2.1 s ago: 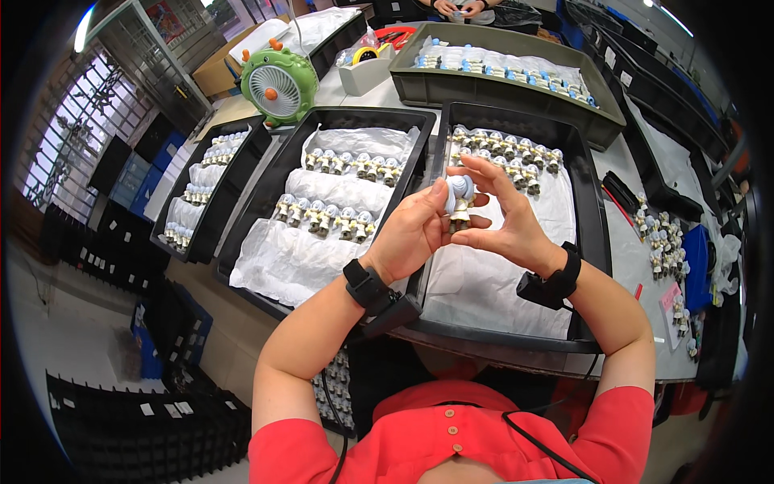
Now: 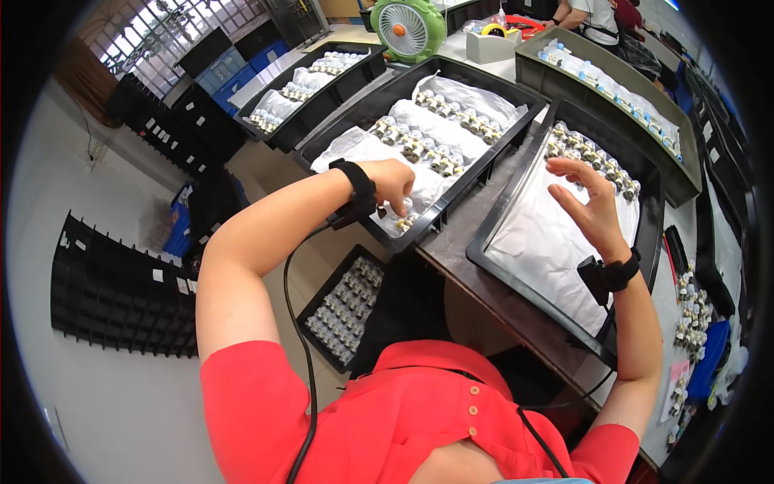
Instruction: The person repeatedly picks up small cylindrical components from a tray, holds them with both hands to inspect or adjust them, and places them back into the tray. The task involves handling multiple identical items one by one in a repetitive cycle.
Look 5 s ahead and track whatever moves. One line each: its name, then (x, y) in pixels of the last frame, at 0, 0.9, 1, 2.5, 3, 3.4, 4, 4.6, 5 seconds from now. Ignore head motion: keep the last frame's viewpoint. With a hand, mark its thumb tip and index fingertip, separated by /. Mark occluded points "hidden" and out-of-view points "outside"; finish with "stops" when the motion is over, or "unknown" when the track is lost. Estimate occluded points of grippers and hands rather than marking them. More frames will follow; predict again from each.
small blue-haired figurine: (405, 218) hidden hidden hidden hidden hidden (398, 201) stops
small blue-haired figurine: (600, 188) (600, 188) (600, 188) (600, 188) (600, 188) (604, 190) (568, 151) (560, 158) (559, 158)
left hand: (401, 218)/(401, 193) (545, 143)/(551, 144) (537, 147)/(543, 148) (539, 15)/(553, 11) (493, 26)/(510, 28) (536, 142)/(544, 143) (559, 174)/(560, 133) (547, 160)/(549, 139) (539, 148)/(551, 140)
right hand: (554, 187)/(554, 162) (590, 199)/(605, 174) (592, 203)/(604, 179) (437, 225)/(446, 212) (457, 269)/(467, 227) (585, 201)/(608, 179) (550, 185)/(589, 118) (538, 193)/(582, 127) (539, 192)/(582, 127)

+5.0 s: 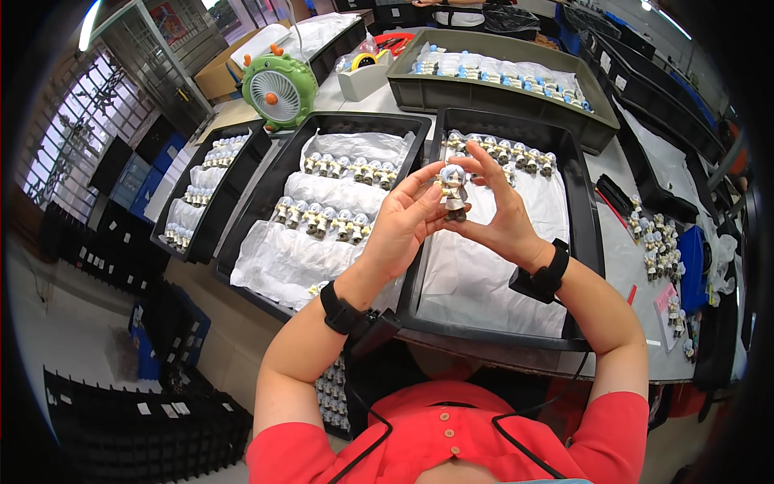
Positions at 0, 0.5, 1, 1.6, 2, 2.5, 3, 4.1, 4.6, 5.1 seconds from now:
small blue-haired figurine: (453, 192) (454, 191) (455, 189) (453, 204) (454, 202) (454, 199) (445, 200) (313, 295) (305, 292) (305, 292)
left hand: (433, 185)/(445, 166) (427, 180)/(442, 164) (437, 188)/(439, 163) (433, 182)/(463, 183) (436, 184)/(466, 182) (433, 181)/(465, 184) (431, 183)/(459, 183) (304, 283)/(293, 277) (324, 245)/(319, 228) (482, 222)/(488, 213)
right hand: (450, 226)/(470, 142) (451, 225)/(468, 141) (450, 224)/(467, 142) (449, 230)/(459, 161) (447, 241)/(467, 148) (444, 238)/(467, 147) (444, 236)/(459, 151) (463, 207)/(467, 141) (476, 184)/(481, 138) (496, 195)/(501, 159)

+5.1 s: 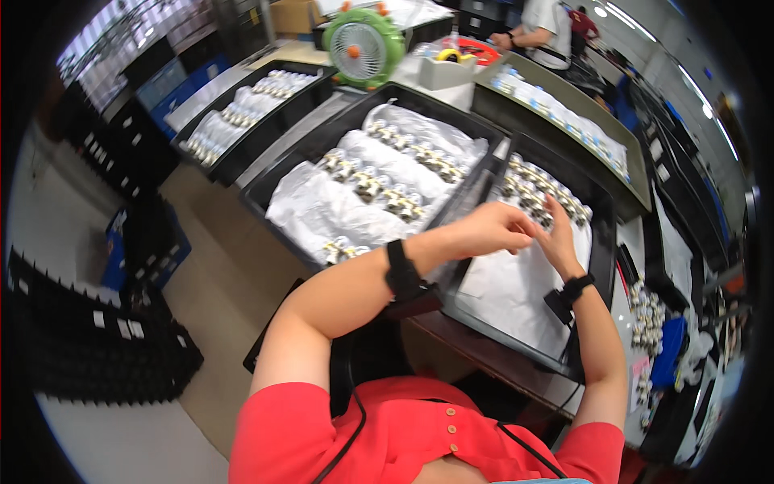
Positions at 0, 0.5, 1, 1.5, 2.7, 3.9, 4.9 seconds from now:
left hand: (533, 243)/(536, 237) (551, 270)/(552, 265) (544, 260)/(544, 254) (529, 215)/(520, 192) (522, 208)/(513, 180) stops
right hand: (533, 225)/(548, 195) (535, 205)/(546, 184) (540, 235)/(537, 209) (513, 235)/(527, 186) (516, 236)/(549, 177) stops

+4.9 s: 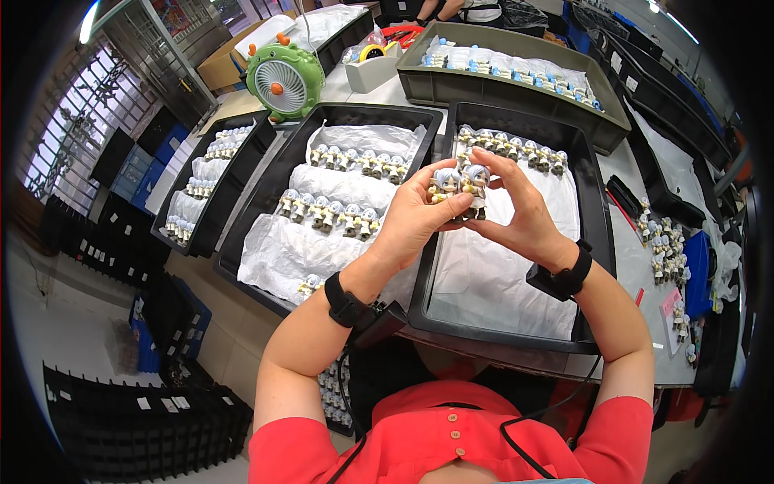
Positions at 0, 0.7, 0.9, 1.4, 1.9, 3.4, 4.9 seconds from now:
right hand: (473, 222)/(478, 151) (472, 220)/(479, 151) (473, 218)/(482, 146) (475, 212)/(492, 136) (475, 222)/(482, 149) (467, 232)/(474, 157) (468, 232)/(483, 150)

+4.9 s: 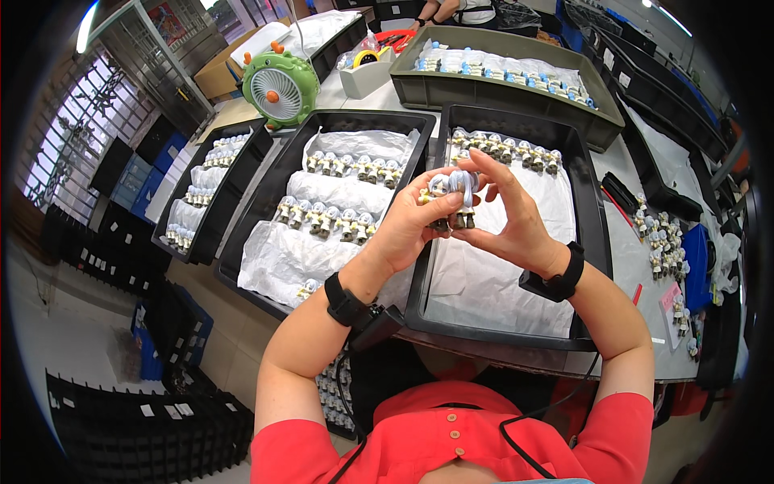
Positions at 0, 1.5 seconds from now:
left hand: (457, 192)/(460, 173) (456, 190)/(473, 191)
right hand: (462, 233)/(473, 152) (464, 237)/(453, 168)

